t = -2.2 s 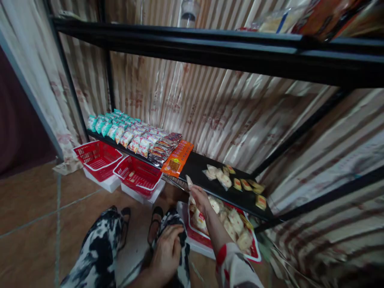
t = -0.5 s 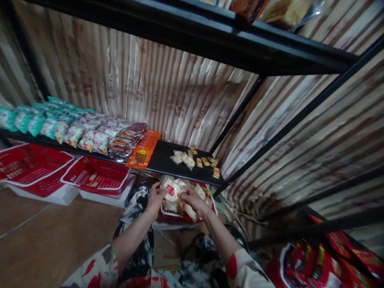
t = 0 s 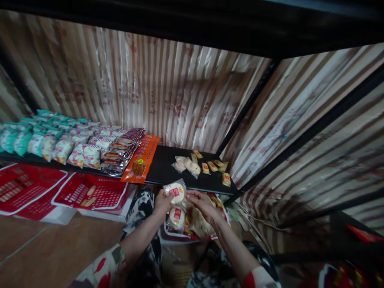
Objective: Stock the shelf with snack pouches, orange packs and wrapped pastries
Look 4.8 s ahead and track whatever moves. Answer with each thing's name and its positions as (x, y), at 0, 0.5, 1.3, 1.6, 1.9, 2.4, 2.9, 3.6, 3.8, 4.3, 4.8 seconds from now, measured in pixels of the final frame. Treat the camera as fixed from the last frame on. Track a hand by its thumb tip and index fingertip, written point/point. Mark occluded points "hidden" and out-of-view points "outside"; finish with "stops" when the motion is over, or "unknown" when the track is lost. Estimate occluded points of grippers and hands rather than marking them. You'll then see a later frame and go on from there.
round white wrapped pastry with red label: (175, 193) (177, 179) (173, 148) (170, 142) (166, 141) stops
round white wrapped pastry with red label: (180, 164) (180, 164) (180, 164) (180, 164) (180, 164) (180, 164) (180, 164) (180, 160) (179, 152) (174, 148) (169, 146)
left hand: (177, 192)/(173, 193) (180, 180)/(175, 181) (171, 159)/(168, 152) (172, 150)/(171, 146) (167, 146)/(167, 145) (166, 147)/(167, 146) (178, 155)/(177, 155) (176, 156)/(176, 157) (175, 149)/(176, 152) (170, 150)/(166, 150) (166, 148)/(167, 142)
right hand: (187, 196)/(187, 195) (187, 177)/(187, 179) (178, 149)/(179, 150) (173, 144)/(174, 145) (170, 143)/(169, 144) (169, 144)/(169, 146) (185, 152)/(184, 152) (181, 165)/(180, 156) (183, 154)/(181, 152) (178, 147)/(176, 150) (171, 149)/(169, 143)

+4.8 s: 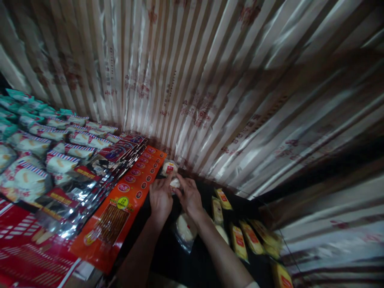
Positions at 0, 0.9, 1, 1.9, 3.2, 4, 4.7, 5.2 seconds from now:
round white wrapped pastry with red label: (175, 183) (170, 175) (170, 175) (169, 172) stops
round white wrapped pastry with red label: (185, 229) (185, 229) (185, 229) (185, 227) (172, 198) (168, 179) stops
round white wrapped pastry with red label: (221, 235) (221, 235) (221, 235) (221, 235) (221, 235) (221, 235) (218, 243) (216, 249)
left hand: (169, 186)/(172, 173) (166, 190)/(169, 179) (167, 190)/(170, 180) (180, 223)/(179, 218) (166, 200)/(164, 191) (167, 192)/(171, 182) (177, 201)/(183, 197) (197, 234)/(203, 232)
right hand: (177, 188)/(176, 176) (173, 173)/(176, 175) (174, 174)/(179, 174) (188, 247)/(187, 233) (177, 198)/(178, 194) (175, 181)/(174, 178) (198, 225)/(201, 212) (215, 256)/(218, 238)

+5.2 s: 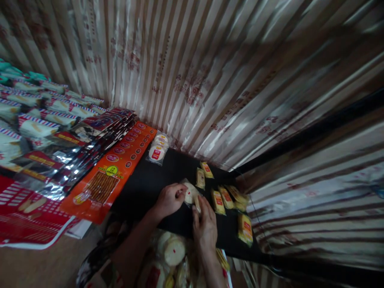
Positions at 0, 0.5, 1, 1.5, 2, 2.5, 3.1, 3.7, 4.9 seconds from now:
round white wrapped pastry with red label: (197, 204) (188, 194) (172, 169) (161, 163) (156, 156) (154, 156) stops
round white wrapped pastry with red label: (190, 193) (190, 193) (190, 193) (190, 193) (190, 193) (190, 193) (183, 197) (185, 194) (155, 196)
left hand: (182, 194)/(188, 192) (183, 190)/(182, 182) (165, 168)/(165, 165) (154, 162)/(160, 153) (150, 159)/(155, 154) (158, 165)/(163, 159) (172, 191)/(176, 186) (176, 183)/(179, 180) (150, 189)/(157, 180)
right hand: (196, 208)/(200, 197) (189, 193)/(191, 187) (178, 173)/(179, 172) (165, 165)/(166, 159) (161, 159)/(161, 160) (173, 174)/(176, 167) (186, 202)/(189, 198) (184, 202)/(186, 196) (167, 195)/(174, 184)

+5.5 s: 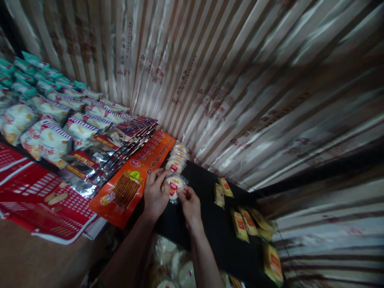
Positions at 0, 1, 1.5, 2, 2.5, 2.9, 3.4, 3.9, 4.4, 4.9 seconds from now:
round white wrapped pastry with red label: (174, 187) (173, 171) (170, 176) stops
round white wrapped pastry with red label: hidden hidden hidden hidden hidden outside outside outside (174, 229) (168, 186)
left hand: (166, 183)/(170, 172) (176, 181)/(181, 177) outside unknown
right hand: (178, 189)/(179, 188) (193, 193)/(196, 188) outside outside outside outside outside outside (181, 244)/(182, 234) (173, 191)/(174, 190)

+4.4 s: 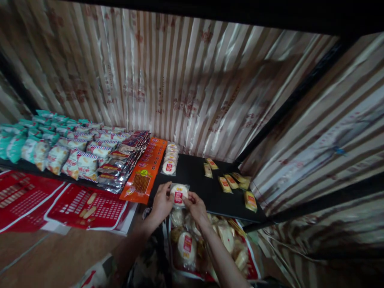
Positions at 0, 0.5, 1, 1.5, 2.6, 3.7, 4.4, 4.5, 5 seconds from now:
round white wrapped pastry with red label: (179, 195) (170, 174) stops
round white wrapped pastry with red label: hidden hidden hidden hidden hidden (198, 224) (178, 213) (175, 200) (168, 179)
left hand: (170, 194)/(172, 183) (167, 187)/(172, 177) (168, 183)/(171, 175) (171, 190)/(175, 182) (223, 242)/(225, 235) (196, 227)/(193, 225) (172, 204)/(179, 192) (167, 195)/(173, 184) (164, 194)/(170, 184)
right hand: (182, 196)/(184, 195) (173, 174)/(174, 175) (172, 174)/(174, 173) (182, 187)/(182, 181) (224, 243)/(223, 231) (205, 226)/(205, 226) (184, 211)/(184, 208) (181, 201)/(181, 199) (173, 179)/(174, 180)

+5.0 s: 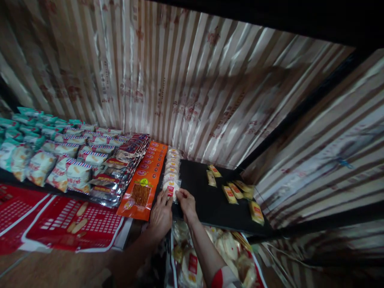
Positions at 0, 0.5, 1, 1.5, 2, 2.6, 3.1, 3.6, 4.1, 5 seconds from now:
round white wrapped pastry with red label: hidden hidden hidden (250, 274) outside (204, 267) (198, 259) (189, 242) (181, 224) (173, 204)
left hand: (167, 208)/(172, 196) (167, 208)/(172, 197) (202, 252)/(207, 243) outside outside (201, 274)/(194, 266) (194, 254)/(194, 250) (186, 249)/(181, 245) (177, 232)/(174, 227) (165, 199)/(166, 189)
right hand: (177, 191)/(176, 190) (177, 193)/(179, 189) (251, 266)/(253, 261) (252, 281)/(254, 280) outside (209, 281)/(211, 250) (209, 258)/(213, 235) (196, 249)/(195, 238) (188, 230)/(189, 227) (178, 203)/(179, 198)

